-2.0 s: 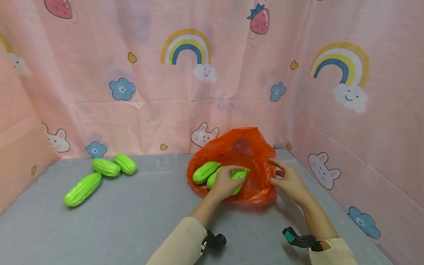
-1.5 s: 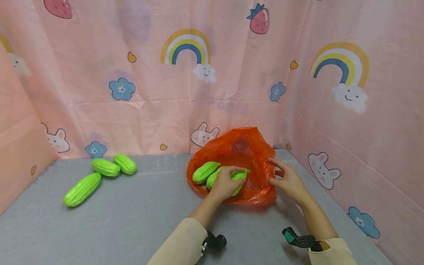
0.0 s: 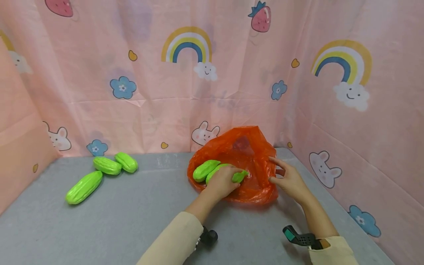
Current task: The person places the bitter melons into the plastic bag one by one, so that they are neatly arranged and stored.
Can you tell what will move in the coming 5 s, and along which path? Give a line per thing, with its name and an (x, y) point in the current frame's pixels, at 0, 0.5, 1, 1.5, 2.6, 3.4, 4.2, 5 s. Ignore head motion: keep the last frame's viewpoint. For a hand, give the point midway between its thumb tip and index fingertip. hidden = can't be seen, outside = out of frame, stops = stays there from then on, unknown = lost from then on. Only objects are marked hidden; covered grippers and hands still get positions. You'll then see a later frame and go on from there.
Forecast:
green bitter melon: (84, 188) (84, 188) (84, 188) (84, 188) (84, 188) (85, 183) (87, 178) (99, 169)
left hand: (248, 177) (245, 176) (237, 171) (202, 160) (123, 160) (105, 177) (103, 165) (113, 156)

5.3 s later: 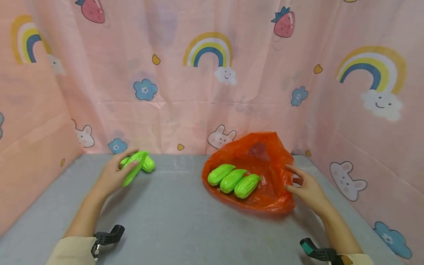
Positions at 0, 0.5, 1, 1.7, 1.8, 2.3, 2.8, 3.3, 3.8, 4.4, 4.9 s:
green bitter melon: (134, 167) (161, 161) (192, 151) (219, 156) (223, 158) (235, 166) (244, 171) (243, 174) stops
left hand: (146, 155) (173, 151) (204, 144) (231, 149) (235, 153) (248, 160) (256, 165) (256, 168) (256, 168) (254, 165) (241, 159)

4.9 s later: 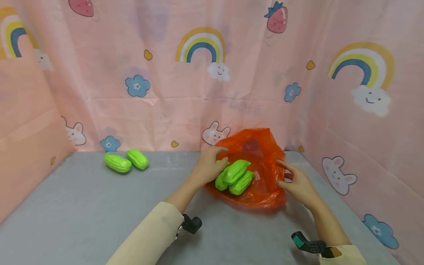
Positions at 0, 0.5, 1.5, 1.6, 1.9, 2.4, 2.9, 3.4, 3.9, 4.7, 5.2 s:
green bitter melon: (117, 163) (117, 163) (117, 163) (117, 163) (120, 162) (118, 159) (121, 157) (116, 160) (134, 150) (190, 141) (205, 139)
left hand: (234, 155) (202, 150) (147, 149) (143, 148) (129, 152) (121, 154) (126, 153) (122, 154) (141, 144) (197, 136) (208, 136)

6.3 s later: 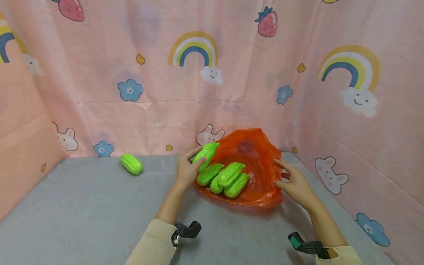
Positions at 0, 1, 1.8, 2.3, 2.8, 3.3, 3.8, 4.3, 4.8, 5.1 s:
green bitter melon: (205, 156) (212, 162) (216, 167) stops
left hand: (211, 151) (218, 157) (223, 163) (224, 163) (225, 160) (216, 153) (180, 149) (152, 149) (140, 150) (136, 151)

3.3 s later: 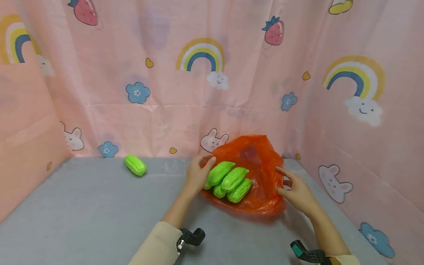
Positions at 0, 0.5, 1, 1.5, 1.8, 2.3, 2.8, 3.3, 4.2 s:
green bitter melon: (136, 166) (136, 166) (136, 166) (136, 166) (136, 165) (137, 165) (138, 164) (145, 156) (163, 151)
left hand: (220, 157) (184, 152) (157, 151) (145, 151) (141, 153) (143, 156) (143, 157) (148, 149) (170, 142)

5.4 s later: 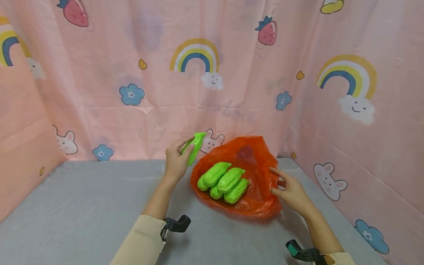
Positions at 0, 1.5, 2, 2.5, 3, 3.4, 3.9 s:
green bitter melon: (194, 148) (212, 153) (218, 158) (222, 161) (226, 165) stops
left hand: (200, 140) (223, 150) (228, 155) (229, 156) stops

